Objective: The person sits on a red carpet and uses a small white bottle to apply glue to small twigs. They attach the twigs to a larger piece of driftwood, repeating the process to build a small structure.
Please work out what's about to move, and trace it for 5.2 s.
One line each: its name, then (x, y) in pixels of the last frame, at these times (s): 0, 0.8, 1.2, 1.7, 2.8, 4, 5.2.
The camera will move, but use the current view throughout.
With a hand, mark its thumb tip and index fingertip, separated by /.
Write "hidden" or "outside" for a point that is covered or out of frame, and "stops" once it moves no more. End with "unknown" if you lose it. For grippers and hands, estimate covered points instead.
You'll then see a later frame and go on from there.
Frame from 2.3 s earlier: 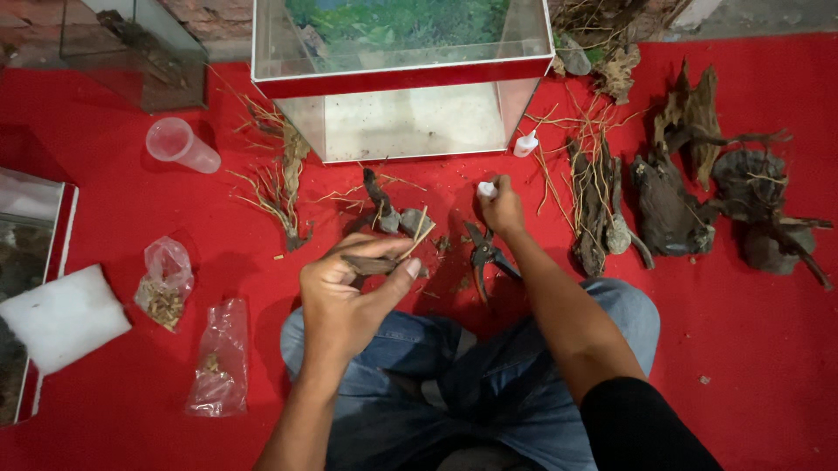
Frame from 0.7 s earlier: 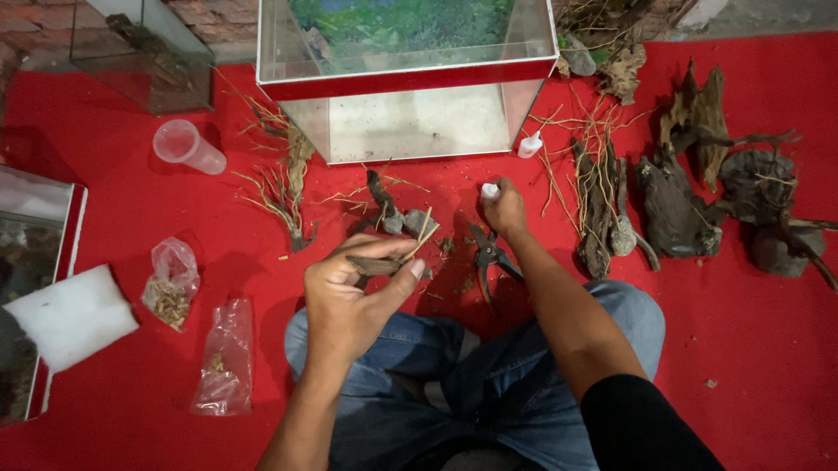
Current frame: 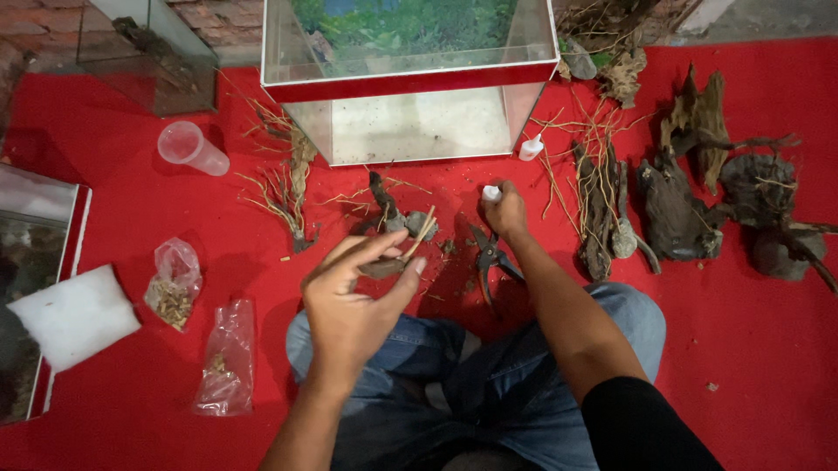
small dark wood piece with thin twigs: (386, 266) (381, 286) (392, 297) (398, 311) (420, 275) (416, 275) (413, 276)
left hand: (418, 262)/(407, 233) (397, 266)/(384, 260) (410, 271)/(402, 285) (402, 300)/(401, 300) (412, 272)/(417, 256) (410, 261)/(420, 247) (417, 268)/(413, 265)
right hand: (484, 199)/(493, 188) (476, 214)/(508, 170) (481, 224)/(481, 219) (401, 341)/(409, 322) (435, 294)/(432, 276) (419, 267)/(417, 257) (416, 259)/(418, 252)

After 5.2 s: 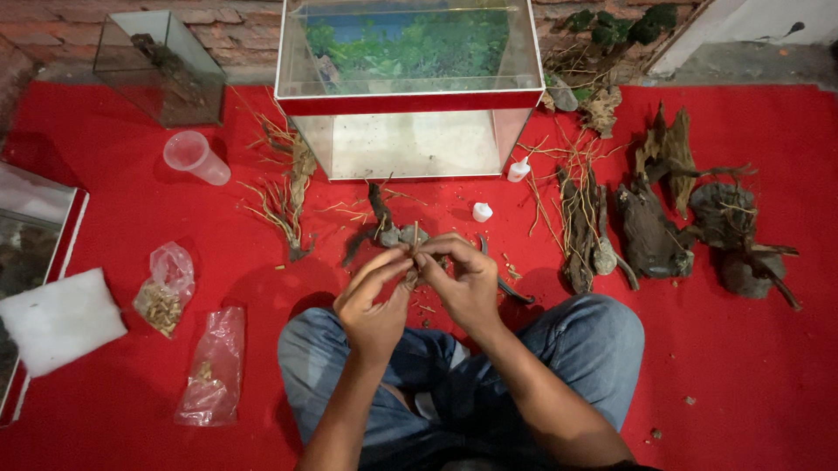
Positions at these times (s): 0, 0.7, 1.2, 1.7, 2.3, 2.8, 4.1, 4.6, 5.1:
small white glue bottle: (482, 212) (482, 212) (482, 212) (482, 212) (482, 212) (479, 213) (454, 195) (453, 192) (448, 181)
small dark wood piece with thin twigs: (412, 272) (416, 272) (414, 272) (382, 254) (385, 257) (385, 245) (417, 238) stops
left hand: (416, 265)/(414, 260) (408, 264)/(418, 267) (409, 263)/(414, 268) (367, 252)/(368, 241) (363, 244)/(370, 232) (366, 234)/(373, 223) (414, 235)/(404, 230) stops
right hand: (415, 257)/(418, 251) (420, 258)/(422, 258) (420, 257)/(420, 258) (443, 230)/(441, 229) (448, 274)/(458, 269) (464, 230)/(494, 205) (462, 206)/(463, 183) (471, 194)/(459, 198) (460, 193)/(461, 189)

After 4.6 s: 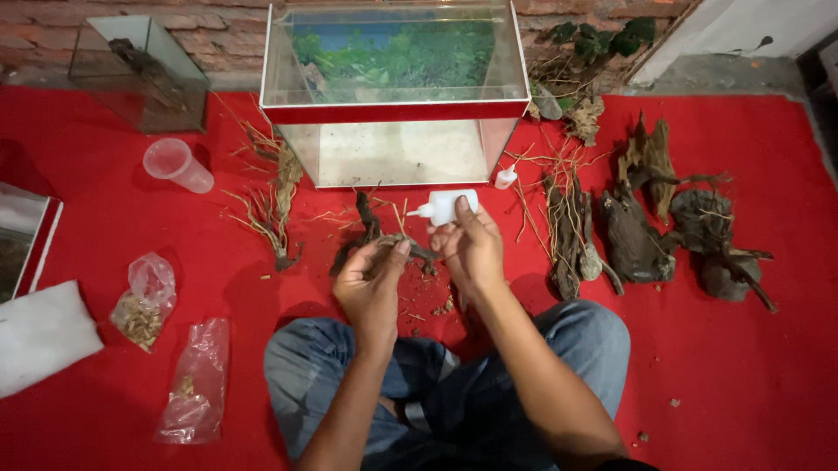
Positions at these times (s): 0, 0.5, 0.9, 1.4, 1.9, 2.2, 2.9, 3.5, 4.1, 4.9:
small white glue bottle: (449, 207) (448, 202) (444, 201) (439, 201) (436, 200) (437, 201) (444, 199) (475, 192) (488, 224) (488, 226)
small dark wood piece with thin twigs: (411, 247) (412, 247) (412, 248) (413, 248) (413, 248) (413, 249) (412, 247) (400, 247) (399, 250) (393, 251)
left hand: (408, 242)/(395, 239) (409, 241)/(395, 238) (408, 240)/(394, 237) (408, 240)/(393, 237) (408, 239)/(393, 237) (409, 240)/(394, 237) (407, 240)/(393, 236) (391, 244)/(379, 231) stops
right hand: (461, 202)/(448, 206) (450, 201)/(451, 197) (444, 199)/(448, 197) (438, 201)/(444, 194) (437, 197)/(441, 190) (437, 197)/(441, 190) (444, 196)/(447, 194) (475, 185)/(485, 186) (494, 217)/(492, 216) (475, 229)/(491, 217)

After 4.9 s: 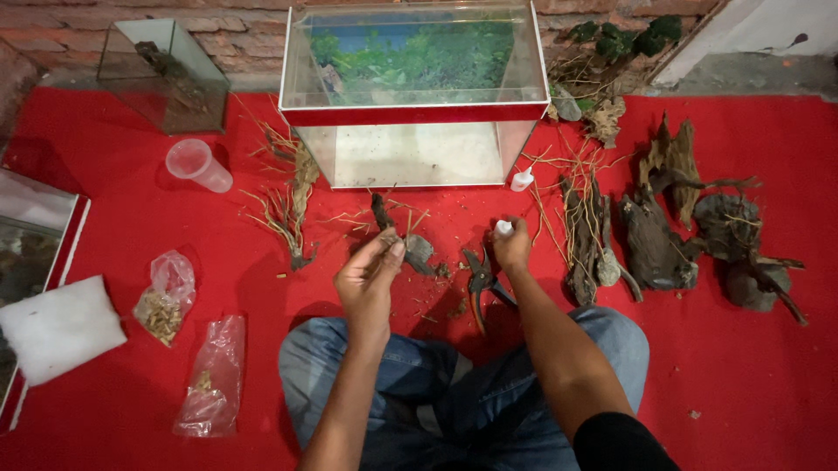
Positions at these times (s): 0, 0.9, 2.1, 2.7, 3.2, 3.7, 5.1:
small dark wood piece with thin twigs: (407, 254) (368, 242) (376, 272) (370, 301) (370, 303) (357, 306) (401, 281)
left hand: (405, 245)/(394, 231) (368, 243)/(357, 231) (372, 270)/(364, 256) (369, 302)/(360, 293) (368, 301)/(360, 293) (352, 304)/(347, 292) (397, 272)/(402, 264)
right hand: (490, 231)/(506, 219) (488, 238)/(516, 217) (490, 256)/(525, 217) (431, 321)/(439, 316) (420, 292)/(421, 287) (408, 240)/(406, 235) (476, 229)/(472, 222)

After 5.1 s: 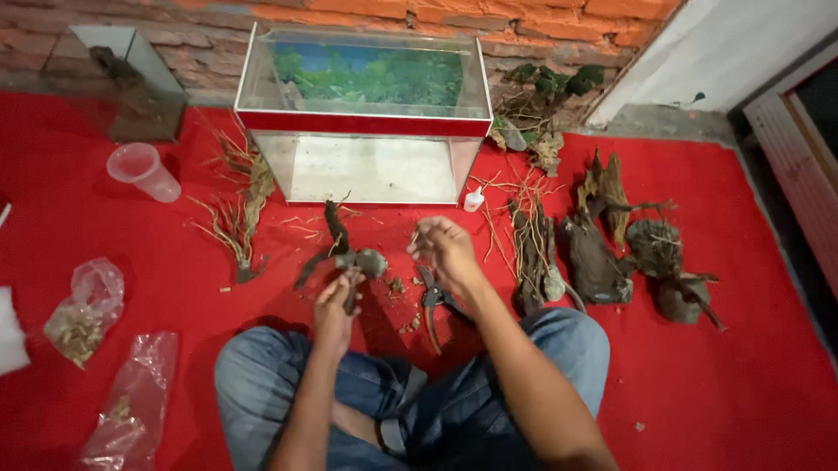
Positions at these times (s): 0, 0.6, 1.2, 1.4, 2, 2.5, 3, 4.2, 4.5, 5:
small dark wood piece with thin twigs: (352, 288) (372, 269) (374, 265) (373, 265) (379, 266) (381, 268) (382, 268) (376, 265) (378, 265) (370, 268)
left hand: (347, 278)/(354, 271) (371, 286)/(376, 263) (377, 279)/(378, 262) (378, 278)/(376, 264) (381, 276)/(373, 265) (379, 275)/(378, 264) (380, 277)/(379, 264) (379, 274)/(368, 262) stops
right hand: (425, 230)/(421, 223) (419, 244)/(419, 234) (415, 248)/(416, 239) (405, 257)/(405, 249) (394, 265)/(394, 255) (395, 259)/(396, 251) (394, 266)/(393, 258) (389, 267)/(391, 259) (385, 267)/(389, 258) (401, 251)/(405, 244)

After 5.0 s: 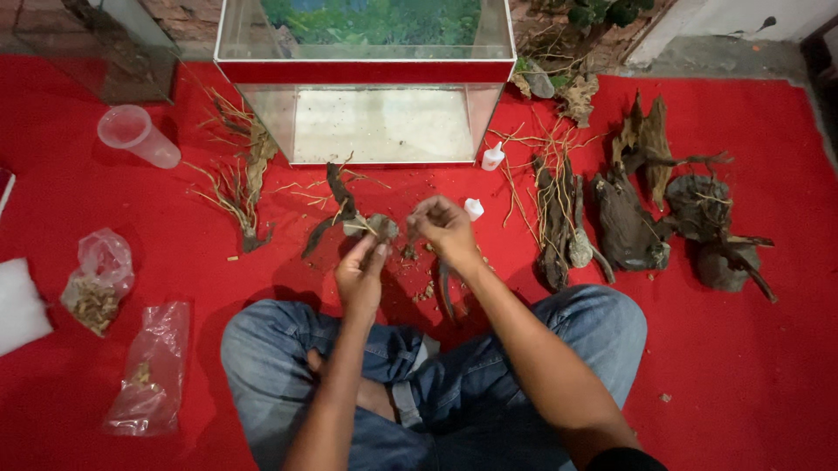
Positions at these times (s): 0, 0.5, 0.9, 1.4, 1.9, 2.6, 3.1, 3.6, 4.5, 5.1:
small dark wood piece with thin twigs: (377, 237) (309, 247) (317, 226) (312, 221) (316, 220) (257, 250) (259, 250) (327, 216) (376, 202) (376, 207)
dark branched driftwood with attached stones: (347, 209) (347, 209) (347, 209) (347, 209) (347, 209) (346, 206) (348, 205) (405, 220) stops
left hand: (385, 246)/(379, 229) (318, 254)/(310, 245) (328, 229)/(322, 223) (325, 224)/(318, 217) (330, 219)/(325, 214) (274, 255)/(264, 252) (274, 256)/(264, 252) (344, 224)/(339, 217) (387, 213)/(385, 210) (391, 217)/(385, 212)
right hand: (410, 218)/(414, 211) (418, 214)/(425, 209) (415, 221)/(422, 216) (413, 223)/(418, 218) (411, 231)/(414, 222) (336, 216)/(358, 203) (335, 214)/(347, 209) (406, 224)/(401, 213) (394, 234)/(388, 228) (387, 238)/(379, 232)

